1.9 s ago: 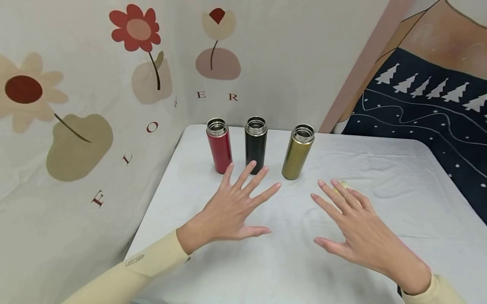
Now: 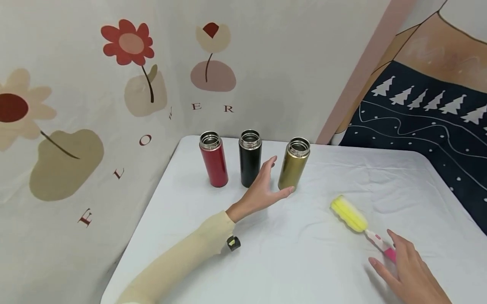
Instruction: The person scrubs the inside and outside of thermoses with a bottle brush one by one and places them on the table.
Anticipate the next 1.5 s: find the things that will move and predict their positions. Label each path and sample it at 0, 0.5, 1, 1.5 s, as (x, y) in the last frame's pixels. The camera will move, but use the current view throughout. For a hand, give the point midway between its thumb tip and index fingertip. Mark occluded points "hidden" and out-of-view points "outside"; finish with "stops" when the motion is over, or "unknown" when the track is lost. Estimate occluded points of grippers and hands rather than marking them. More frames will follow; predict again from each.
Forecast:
left hand: (278, 171) (285, 165) (289, 167) (288, 172)
right hand: (372, 248) (381, 264) unknown

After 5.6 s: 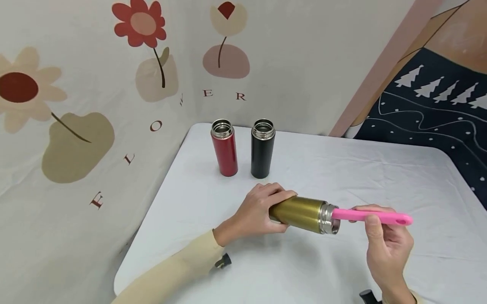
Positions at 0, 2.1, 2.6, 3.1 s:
gold thermos: (303, 214) (281, 194) (283, 194) (297, 201)
yellow sponge bottle brush with pink handle: hidden (378, 200) (357, 191) (333, 196)
left hand: (284, 210) (267, 192) (269, 192) (279, 199)

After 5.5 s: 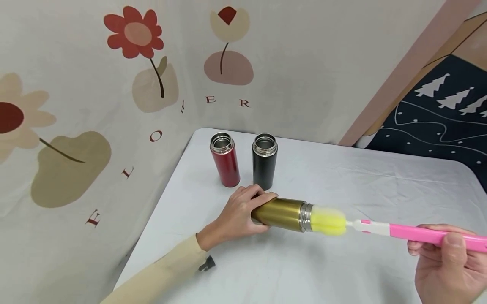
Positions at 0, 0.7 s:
gold thermos: (282, 214) (298, 224)
yellow sponge bottle brush with pink handle: (380, 229) (338, 229)
left hand: (267, 212) (278, 219)
right hand: (432, 230) (357, 226)

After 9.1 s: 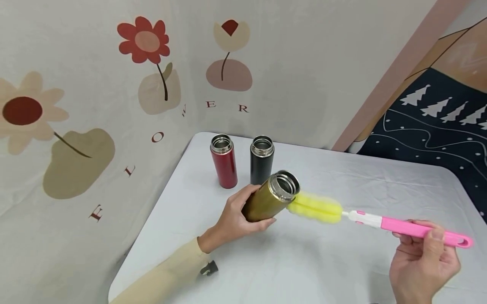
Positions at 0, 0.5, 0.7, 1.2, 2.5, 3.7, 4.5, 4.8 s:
gold thermos: (270, 197) (267, 181) (263, 180) (260, 178) (235, 160) (248, 179) (227, 166) (243, 177)
yellow sponge bottle brush with pink handle: hidden (355, 213) (345, 214) (323, 215) (288, 225) (283, 202) (288, 227) (286, 217)
left hand: (263, 206) (262, 179) (257, 174) (253, 172) (222, 149) (236, 164) (216, 155) (223, 158)

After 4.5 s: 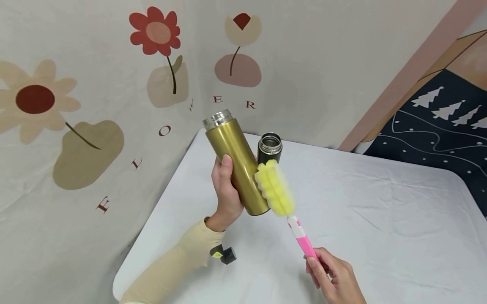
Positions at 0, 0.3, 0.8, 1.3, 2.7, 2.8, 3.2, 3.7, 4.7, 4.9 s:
gold thermos: (237, 163) (253, 175) (256, 178) (234, 164) (244, 172) (239, 168) (238, 169) (266, 190) (240, 170) (241, 172)
yellow sponge bottle brush with pink handle: (295, 225) (294, 215) (290, 208) (294, 233) (293, 222) (293, 228) (296, 234) (296, 212) (297, 238) (299, 239)
left hand: (226, 151) (233, 155) (243, 159) (222, 148) (232, 152) (229, 151) (224, 148) (255, 168) (229, 149) (230, 150)
right hand: (302, 262) (298, 256) (292, 250) (302, 272) (297, 264) (298, 269) (302, 272) (298, 255) (303, 275) (304, 276)

